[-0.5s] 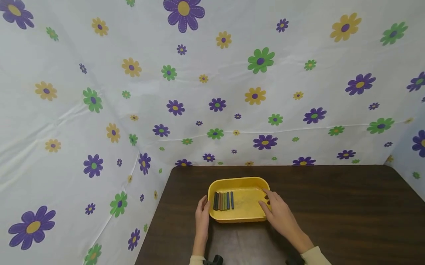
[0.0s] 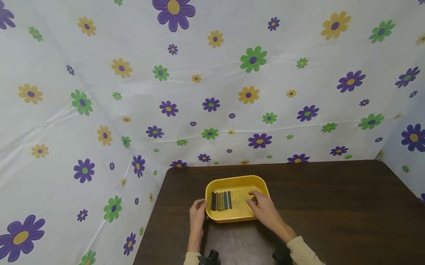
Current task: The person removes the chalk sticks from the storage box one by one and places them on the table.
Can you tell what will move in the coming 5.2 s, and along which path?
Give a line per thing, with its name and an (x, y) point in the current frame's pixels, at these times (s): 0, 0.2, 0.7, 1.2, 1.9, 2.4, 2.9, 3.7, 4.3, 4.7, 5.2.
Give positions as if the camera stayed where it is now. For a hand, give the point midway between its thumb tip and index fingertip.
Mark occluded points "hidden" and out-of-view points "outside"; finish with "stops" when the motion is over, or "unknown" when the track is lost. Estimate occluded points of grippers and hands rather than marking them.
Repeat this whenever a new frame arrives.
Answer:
blue chalk stick: (230, 199) (230, 199) (230, 199) (230, 199) (230, 200) (228, 199) (234, 194) (242, 189) (260, 184) (271, 185) (280, 190)
right hand: (248, 199) (243, 198) (234, 197) (229, 197) (229, 199) (226, 197) (232, 190) (242, 185) (260, 178) (272, 179) (280, 184)

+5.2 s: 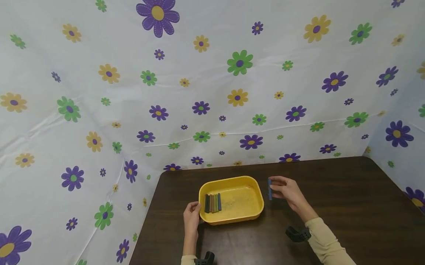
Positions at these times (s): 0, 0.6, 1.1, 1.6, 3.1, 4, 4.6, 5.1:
blue chalk stick: (270, 189) (279, 193) (287, 199) (292, 201) (289, 203) hidden hidden hidden
right hand: (271, 183) (281, 188) (290, 194) (294, 196) (290, 195) (279, 185) (271, 185) (267, 186)

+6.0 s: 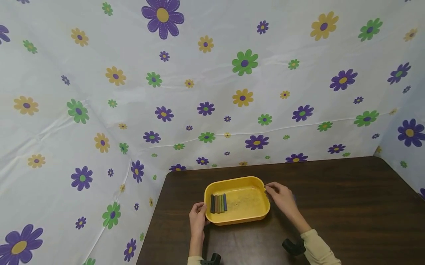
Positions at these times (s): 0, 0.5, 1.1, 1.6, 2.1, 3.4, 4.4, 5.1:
right hand: (267, 189) (265, 190) (261, 191) (257, 192) (255, 192) (251, 194) (241, 197) (235, 200)

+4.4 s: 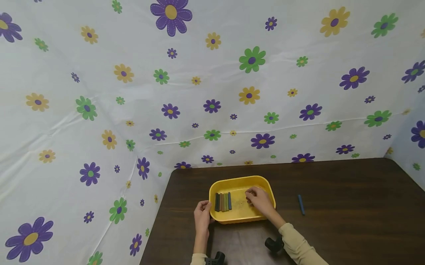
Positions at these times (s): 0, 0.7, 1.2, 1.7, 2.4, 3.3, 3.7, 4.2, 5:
right hand: (246, 196) (240, 198) (239, 198) (238, 198) (238, 197) (236, 195) stops

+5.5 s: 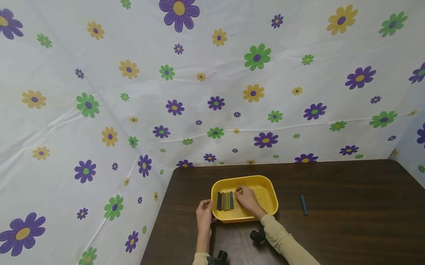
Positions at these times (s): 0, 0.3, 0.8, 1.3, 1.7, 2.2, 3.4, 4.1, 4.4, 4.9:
right hand: (235, 193) (234, 193) (232, 192) (231, 194) stops

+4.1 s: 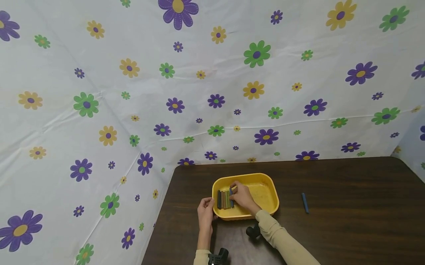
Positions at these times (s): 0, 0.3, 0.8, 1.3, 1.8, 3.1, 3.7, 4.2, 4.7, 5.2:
blue chalk stick: (231, 197) (231, 197) (231, 197) (232, 196) (235, 196) (250, 192) (255, 191) (260, 189) (268, 187) (276, 187)
right hand: (230, 194) (230, 194) (230, 194) (230, 193) (233, 193) (249, 187) (254, 186) (259, 184) (268, 182) (278, 181)

